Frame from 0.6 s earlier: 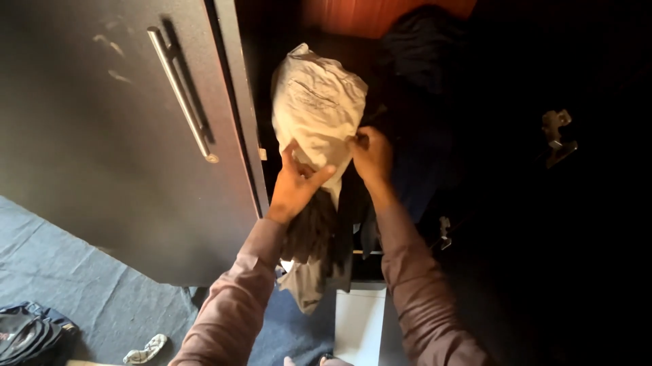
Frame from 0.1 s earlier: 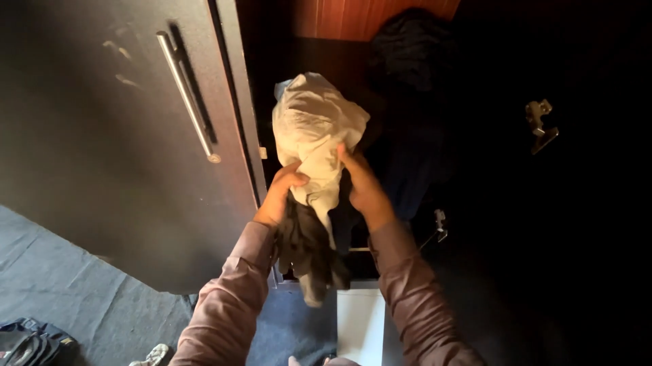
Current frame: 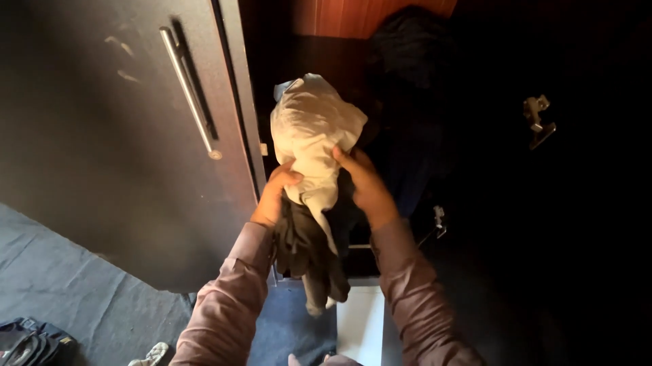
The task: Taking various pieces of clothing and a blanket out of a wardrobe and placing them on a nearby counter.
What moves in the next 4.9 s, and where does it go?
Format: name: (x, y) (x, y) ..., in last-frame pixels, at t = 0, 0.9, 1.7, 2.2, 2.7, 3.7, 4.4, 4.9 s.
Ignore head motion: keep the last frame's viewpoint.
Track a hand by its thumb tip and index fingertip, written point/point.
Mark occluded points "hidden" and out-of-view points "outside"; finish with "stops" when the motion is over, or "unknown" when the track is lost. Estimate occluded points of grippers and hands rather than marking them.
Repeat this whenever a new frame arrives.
bundle of white and dark grey clothes: (317, 183) (296, 214) (298, 202) (321, 223) outside hidden hidden hidden
left hand: (294, 175)/(312, 161) (253, 184)/(273, 163) (264, 180)/(284, 157) (295, 207)/(303, 193) (228, 339)/(238, 317) unknown
right hand: (346, 172)/(329, 145) (346, 181)/(340, 175) (328, 160)/(329, 145) (360, 176)/(352, 165) (260, 302)/(255, 269) unknown

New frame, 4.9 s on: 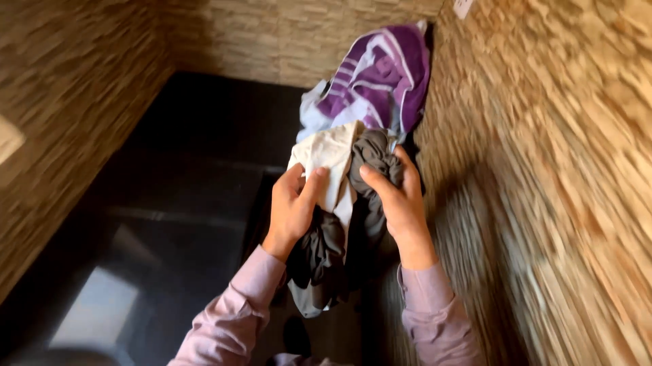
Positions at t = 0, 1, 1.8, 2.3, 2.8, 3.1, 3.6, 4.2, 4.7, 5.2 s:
bundle of white and dark grey clothes: (341, 203) (339, 86) (340, 94) (338, 84) (338, 84) (338, 84) (338, 84) hidden hidden hidden
left hand: (322, 169)/(317, 186) (336, 105)/(333, 95) (317, 128)/(311, 127) (335, 147)/(336, 132) (357, 153)/(363, 133) (373, 185)/(390, 168) (392, 267)/(425, 270) outside outside unknown
right hand: (365, 168)/(373, 142) (345, 94)/(347, 81) (346, 136)/(353, 120) (352, 143)/(358, 124) (363, 149)/(380, 128) (379, 188)/(402, 172) (378, 281)/(412, 299) outside outside unknown

